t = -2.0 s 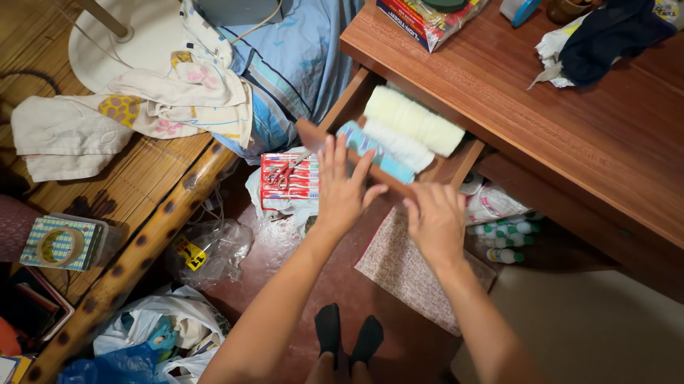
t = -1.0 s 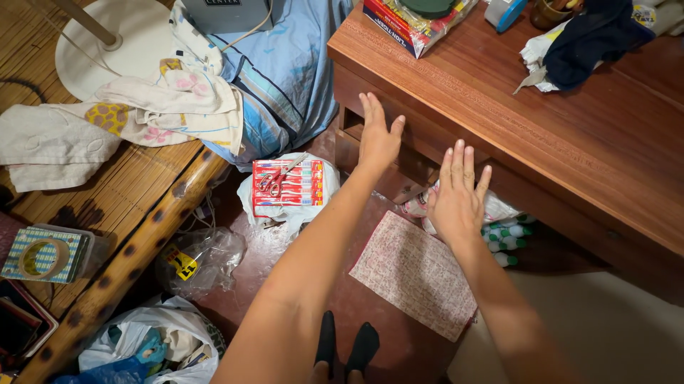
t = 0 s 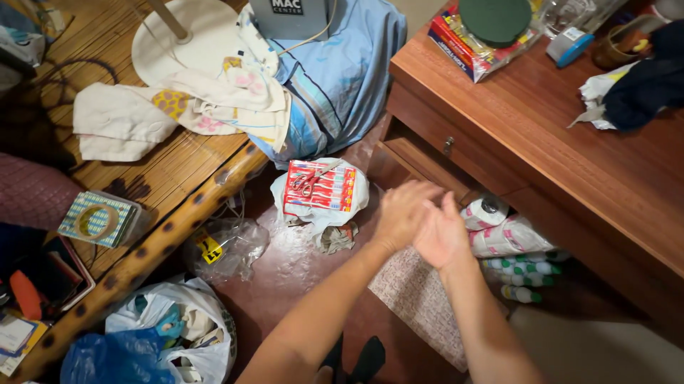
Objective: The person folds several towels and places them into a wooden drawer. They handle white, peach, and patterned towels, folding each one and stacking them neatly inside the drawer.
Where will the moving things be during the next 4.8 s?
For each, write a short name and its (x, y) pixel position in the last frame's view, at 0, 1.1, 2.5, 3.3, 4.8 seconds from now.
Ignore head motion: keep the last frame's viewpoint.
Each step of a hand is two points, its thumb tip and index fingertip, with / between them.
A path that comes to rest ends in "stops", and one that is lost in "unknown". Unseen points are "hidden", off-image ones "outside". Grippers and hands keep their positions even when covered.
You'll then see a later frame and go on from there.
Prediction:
dark navy cloth: (647, 85) outside (461, 168) hidden (506, 204)
left hand: (424, 205)/(431, 190) (559, 129)/(544, 134) (466, 188)/(465, 181) (468, 109)/(466, 96) (520, 213)/(535, 208)
right hand: (448, 190)/(410, 192) outside (471, 197)/(476, 184) (468, 160)/(478, 148) (522, 215)/(532, 213)

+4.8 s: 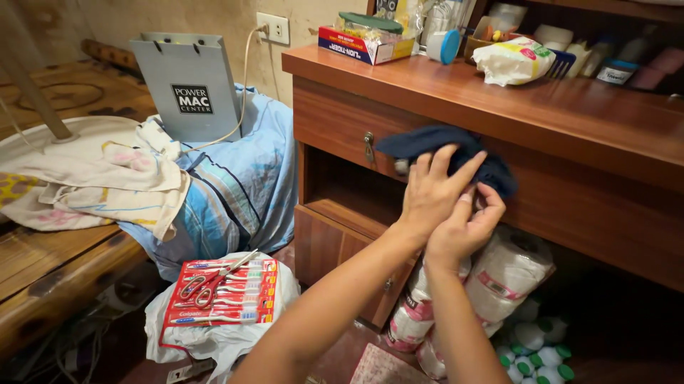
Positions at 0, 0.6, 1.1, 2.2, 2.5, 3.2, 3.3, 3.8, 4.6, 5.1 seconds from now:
dark navy cloth: (444, 151) (317, 117) (522, 175) outside outside outside outside outside (479, 92) (479, 92)
white towel: outside outside outside outside outside outside outside (381, 42) (308, 164) (326, 232)
left hand: (465, 177)/(477, 152) (315, 119)/(307, 105) (541, 200)/(536, 179) outside outside outside outside (417, 34)/(439, 34) (293, 149)/(316, 148) (359, 304)/(370, 247)
right hand: (470, 188)/(479, 183) (397, 185)/(394, 174) (553, 218)/(565, 203) outside outside outside outside (594, 116)/(603, 131) (383, 166)/(371, 172) (379, 268)/(368, 222)

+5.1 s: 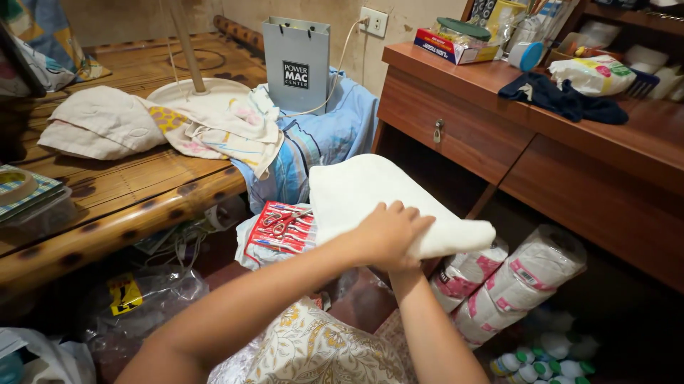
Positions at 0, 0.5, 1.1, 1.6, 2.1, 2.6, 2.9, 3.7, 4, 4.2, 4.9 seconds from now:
white towel: (390, 203) (396, 226) (397, 251) (391, 255) (398, 258) (403, 235) (399, 226) (421, 213) (424, 211) (429, 199) (430, 191)
left hand: (409, 263)/(429, 220) (355, 221)/(347, 205) (343, 239)/(349, 219) (367, 242)/(374, 231) (368, 226)/(375, 216) (370, 205)/(380, 199) (374, 185)/(384, 180) (400, 202)/(404, 171) (389, 197)/(404, 174) (404, 161)/(402, 158) (399, 206)/(408, 188)
right hand: (432, 242)/(430, 201) (425, 225)/(402, 201) (443, 249)/(421, 225) (448, 261)/(426, 239) (455, 265)/(435, 248) (447, 245)/(429, 232) (451, 233)/(433, 223) (429, 208)/(445, 200) (442, 220)/(448, 204) (461, 194)/(468, 191) (426, 222)/(433, 205)

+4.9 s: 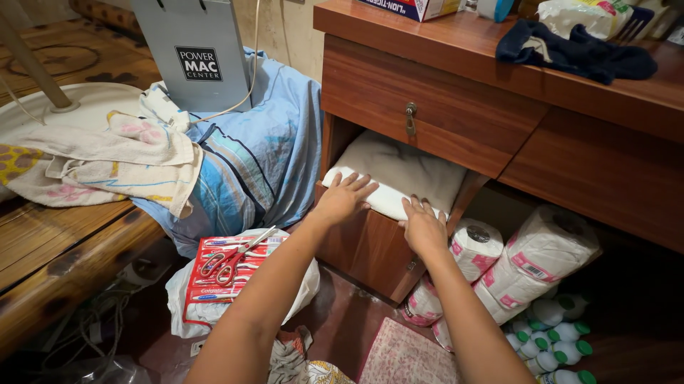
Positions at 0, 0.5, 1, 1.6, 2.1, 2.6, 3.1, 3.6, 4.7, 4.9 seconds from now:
white towel: (395, 179) (394, 196) (387, 199) (396, 170) (394, 173) (394, 176) (382, 166) stops
giraffe-patterned towel: (107, 160) (107, 160) (107, 160) (107, 160) (107, 160) (107, 160) (107, 160) (107, 160) outside hidden
left hand: (367, 208)/(373, 185) (376, 205)/(391, 197) (358, 213)/(382, 199) (373, 192)/(380, 177) (364, 202)/(370, 184) (349, 190)/(351, 184) (314, 201)/(310, 171) (175, 193)/(165, 188) unknown
right hand: (402, 220)/(405, 198) (396, 226)/(386, 222) (421, 186)/(407, 174) (410, 213)/(415, 195) (397, 219)/(407, 200) (409, 220)/(408, 205) (327, 213)/(322, 184) (233, 210)/(224, 180) unknown

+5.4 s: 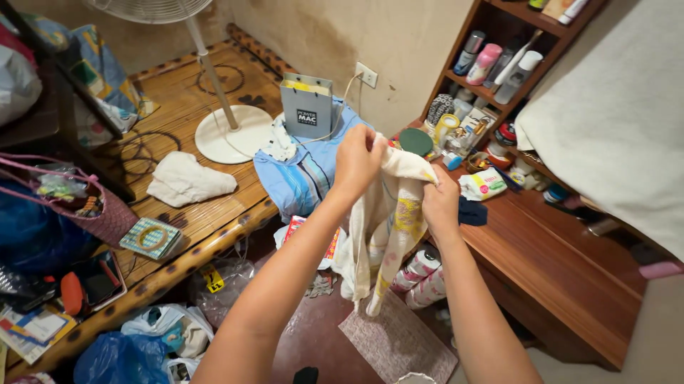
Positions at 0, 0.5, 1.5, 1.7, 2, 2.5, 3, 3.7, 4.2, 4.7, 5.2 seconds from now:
giraffe-patterned towel: (387, 219) (418, 237) (438, 302) (426, 306) (423, 299) (418, 289) (406, 290) (407, 284) (430, 254) (378, 231) (384, 269)
left hand: (388, 139)/(376, 135) (449, 167)/(439, 170) (443, 261)/(444, 254) (463, 276)/(467, 263) (442, 252)/(440, 246) (444, 237)/(450, 232) (439, 234)/(436, 238) (458, 236)/(455, 235) (481, 190)/(485, 182) (337, 104)/(339, 99) (323, 168)/(320, 169)
right hand: (427, 185)/(417, 169) (461, 180)/(456, 174) (495, 270)/(502, 252) (458, 278)/(452, 261) (469, 263)/(468, 260) (458, 251)/(460, 242) (452, 263)/(443, 249) (460, 243)/(462, 240) (431, 259)/(438, 246) (478, 321)/(479, 312) (495, 310)/(497, 308)

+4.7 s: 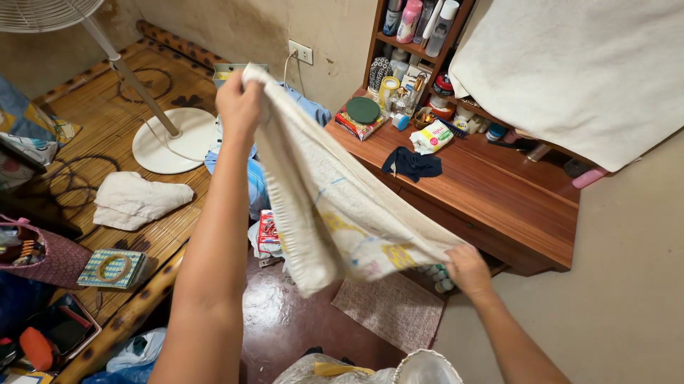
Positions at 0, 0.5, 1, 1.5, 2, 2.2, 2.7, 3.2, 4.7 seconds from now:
giraffe-patterned towel: (337, 203) (353, 238) (376, 219) (364, 183) (393, 176) (388, 227) (453, 233) (642, 154) (512, 204)
left hand: (256, 81)/(258, 76) (268, 153)/(265, 155) (395, 169)/(395, 164) (338, 109)/(337, 102) (351, 133)/(350, 131) (356, 174)/(355, 172) (429, 182)/(436, 184) (641, 58)/(628, 61) (468, 206)/(463, 208)
right hand: (446, 263)/(445, 254) (460, 249)/(461, 247) (402, 175)/(402, 175) (420, 217)/(425, 192) (442, 191)/(442, 177) (442, 214)/(438, 205) (537, 236)/(520, 222) outside (546, 253)/(543, 255)

